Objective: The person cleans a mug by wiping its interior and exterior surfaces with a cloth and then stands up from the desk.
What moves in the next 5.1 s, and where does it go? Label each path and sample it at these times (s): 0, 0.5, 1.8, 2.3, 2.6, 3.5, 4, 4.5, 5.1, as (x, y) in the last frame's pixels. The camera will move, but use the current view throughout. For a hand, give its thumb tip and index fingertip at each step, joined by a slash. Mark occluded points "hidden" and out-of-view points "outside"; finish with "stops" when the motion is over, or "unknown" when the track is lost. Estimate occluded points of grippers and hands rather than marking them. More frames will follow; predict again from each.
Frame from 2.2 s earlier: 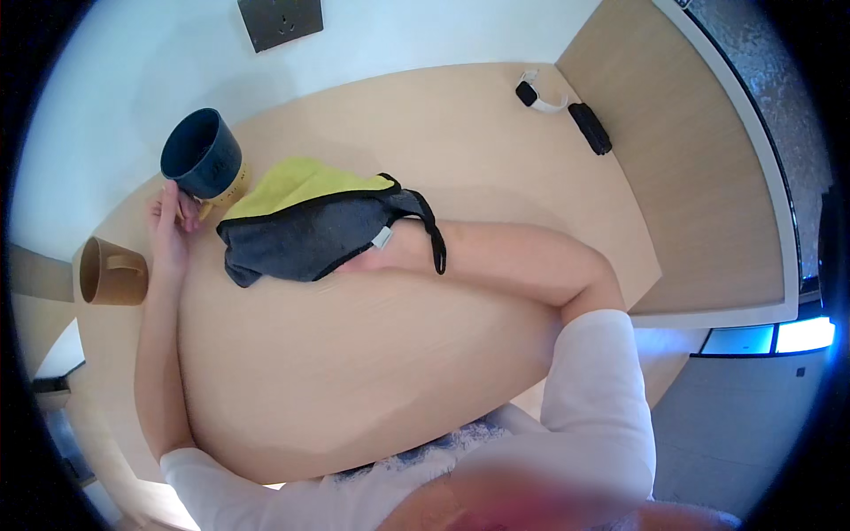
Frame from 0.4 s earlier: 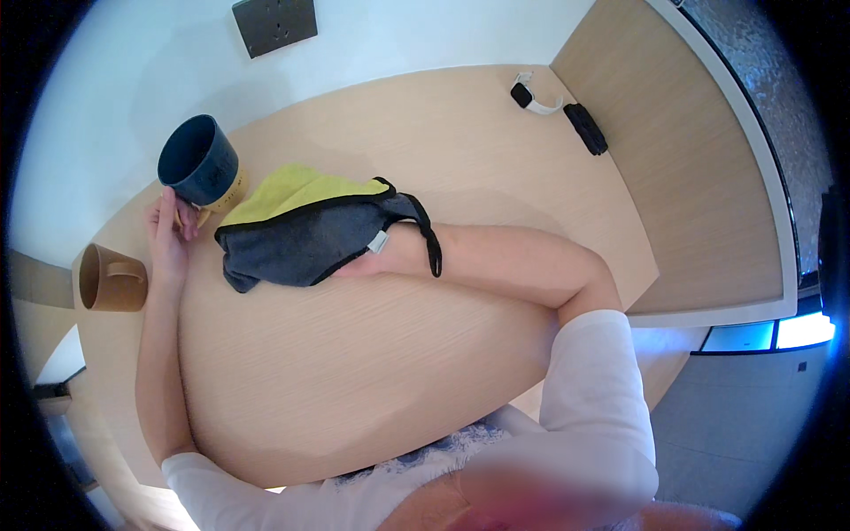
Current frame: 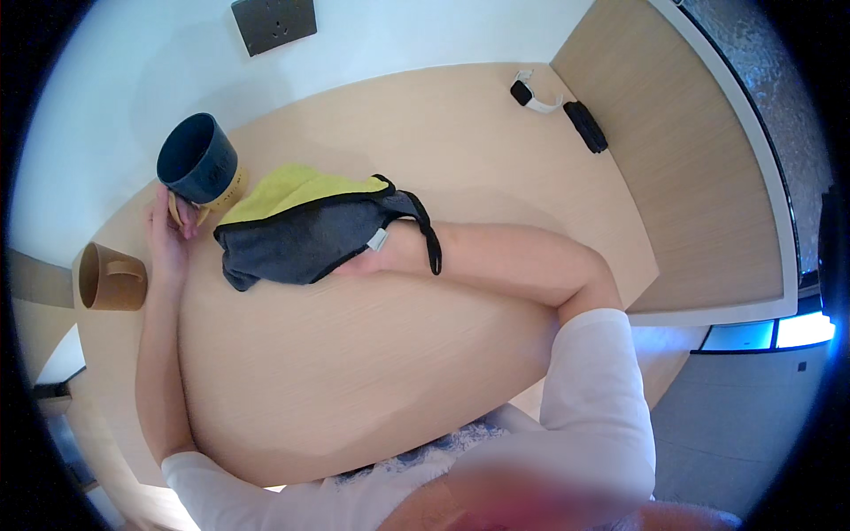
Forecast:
blue and yellow mug: (202, 167) (201, 167) (205, 163) (203, 163) (205, 166) (216, 167) (184, 174) (219, 190) (230, 189)
gray and yellow-green cloth: (308, 227) (307, 226) (310, 225) (309, 227) (310, 227) (310, 226) (310, 226) (334, 227) (338, 228)
left hand: (158, 180)/(181, 212) (158, 177)/(181, 212) (159, 179)/(182, 212) (159, 179)/(181, 211) (154, 183)/(174, 206) (179, 207)/(194, 211) (110, 223)/(131, 205) (130, 246)/(151, 224) (132, 239)/(165, 237)
right hand: (287, 255)/(267, 234) (299, 259)/(279, 232) (303, 256)/(289, 237) (301, 262)/(285, 238) (294, 262)/(277, 235) unknown

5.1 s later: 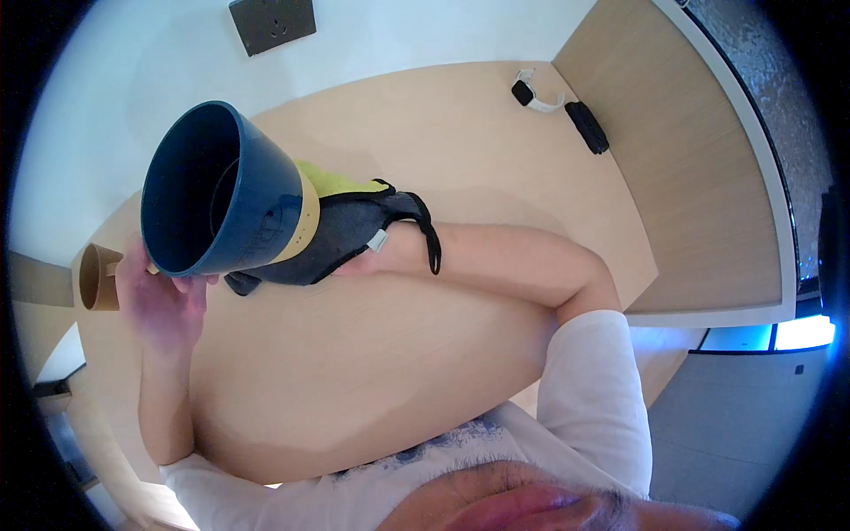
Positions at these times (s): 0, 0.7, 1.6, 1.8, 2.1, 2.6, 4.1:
blue and yellow mug: (228, 192) (216, 169) (221, 178) (221, 170) (196, 154) (177, 163) (175, 135)
gray and yellow-green cloth: (336, 230) (326, 227) (324, 225) (322, 227) (309, 225) (313, 225) (307, 231)
left hand: (132, 244)/(164, 242) (136, 226)/(169, 248) (141, 245)/(167, 237) (197, 280)/(189, 244) (222, 288)/(207, 238) (236, 294)/(229, 236) (257, 232)/(222, 163)
right hand: (289, 243)/(266, 236) (296, 229)/(276, 223) (305, 238)/(275, 237) (290, 230)/(265, 234) (296, 235)/(267, 231) (290, 251)/(271, 247) (300, 272)/(285, 258)

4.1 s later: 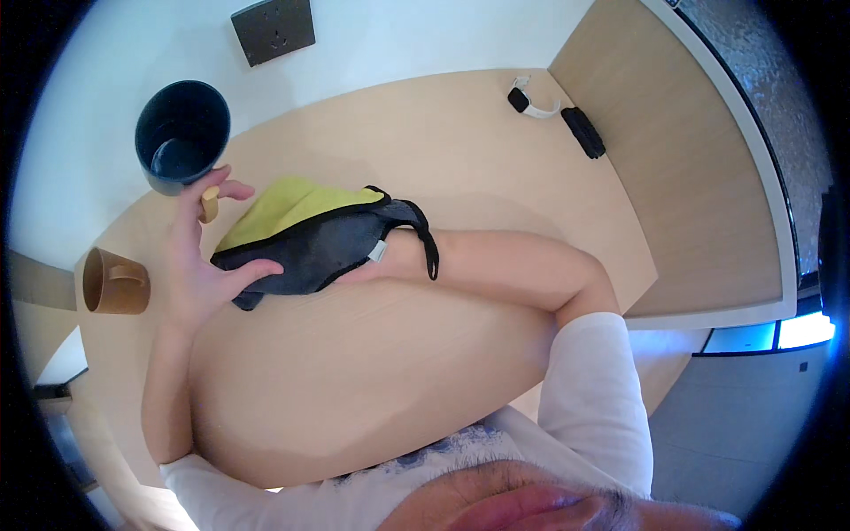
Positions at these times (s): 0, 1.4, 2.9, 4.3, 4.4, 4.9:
blue and yellow mug: (183, 139) (245, 167) hidden hidden hidden hidden
gray and yellow-green cloth: (311, 236) (401, 68) (307, 278) (312, 227) stops
left hand: (262, 236)/(229, 167) (231, 198)/(229, 214) (301, 257)/(297, 221) (305, 265)/(289, 217) (300, 263)/(277, 221) (301, 266)/(279, 233)
right hand: (304, 275)/(289, 262) (344, 96)/(362, 87) (285, 238)/(260, 212) (380, 198)/(316, 129) (379, 195)/(315, 131) (375, 188)/(313, 135)

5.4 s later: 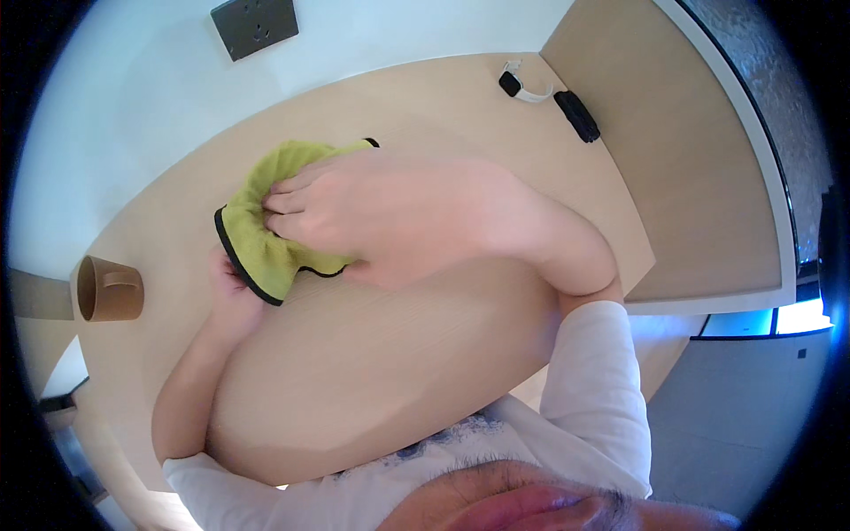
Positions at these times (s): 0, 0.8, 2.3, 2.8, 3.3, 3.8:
gray and yellow-green cloth: (270, 223) (274, 216) (290, 249) (301, 274) (314, 252) (307, 270)
left hand: (279, 260)/(253, 225) (275, 258)/(261, 219) (205, 296)/(199, 292) (188, 265)/(155, 199) (184, 208)/(205, 183) (208, 316)/(161, 196)
right hand: (353, 242)/(303, 220) (335, 228)/(325, 224) (293, 306)/(251, 284) (316, 296)/(275, 254) (272, 297)/(277, 293) (293, 290)/(257, 258)

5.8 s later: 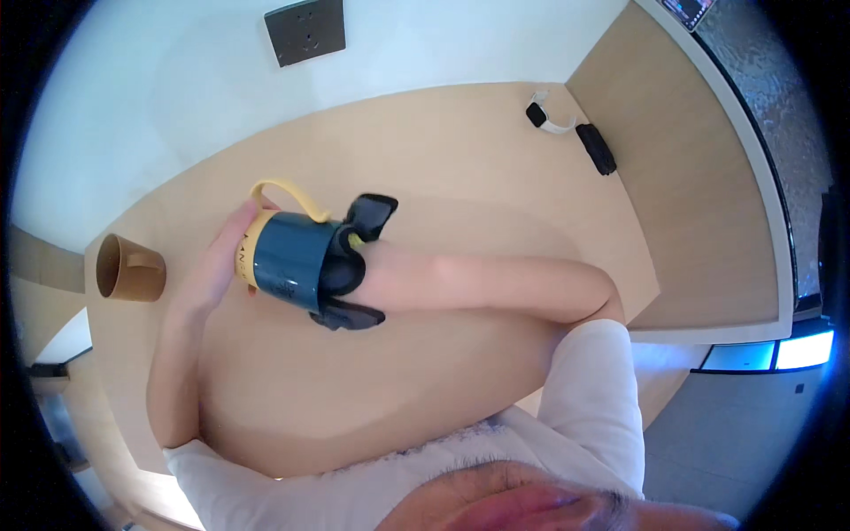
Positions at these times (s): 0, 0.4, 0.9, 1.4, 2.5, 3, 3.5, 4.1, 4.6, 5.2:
blue and yellow mug: (286, 256) (267, 210) (267, 207) (273, 239) (282, 211) (274, 241) (287, 208) (284, 242) (281, 222) (270, 208)
gray and yellow-green cloth: (347, 265) (343, 237) (348, 213) (353, 270) (369, 247) (366, 277) (365, 247) (357, 278) (359, 250) (351, 223)
left hand: (248, 199)/(277, 215) (236, 241)/(223, 154) (265, 278)/(237, 183) (216, 259)/(241, 186) (213, 208)/(252, 165) (226, 261)/(245, 201) (243, 221)/(246, 154) (236, 201)/(264, 201) (224, 194)/(258, 178) (248, 218)/(245, 175)
right hand: (320, 294)/(312, 290) (315, 263)/(300, 213) (321, 243)/(306, 215) (334, 304)/(304, 282) (329, 281)/(307, 269) (317, 295)/(297, 289) (331, 206)/(310, 216) (297, 321)/(260, 296) (343, 294)/(313, 263) (298, 256)/(294, 228)

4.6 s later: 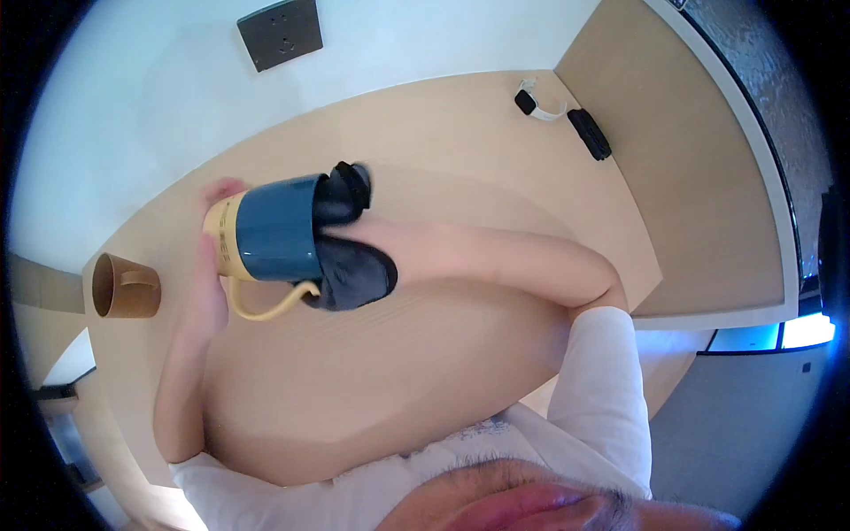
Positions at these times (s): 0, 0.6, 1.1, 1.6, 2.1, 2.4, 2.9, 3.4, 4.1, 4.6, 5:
blue and yellow mug: (266, 231) (253, 217) (272, 263) (267, 249) (279, 243) (283, 245) (290, 250) (261, 266) (269, 216) (257, 230) (253, 218)
gray and yellow-green cloth: (348, 255) (337, 227) (344, 254) (340, 260) (344, 272) (353, 275) (376, 235) (341, 273) (350, 254) (327, 231) (328, 216)
left hand: (206, 207)/(242, 188) (232, 230)/(227, 186) (229, 206)/(273, 218) (251, 291)/(240, 210) (224, 196)/(264, 202) (235, 208)/(277, 221) (206, 230)/(260, 221) (256, 329)/(228, 243) (210, 220)/(213, 162) (252, 267)/(225, 200) (210, 216)/(215, 184)
right hand: (334, 301)/(301, 271) (285, 265)/(279, 237) (335, 305)/(305, 290) (308, 284)/(291, 266) (295, 307)/(274, 289) (308, 307)/(286, 285) (336, 279)/(319, 275) (282, 299)/(262, 276) (305, 282)/(297, 265) (304, 263)/(303, 263) (297, 238)/(299, 240)

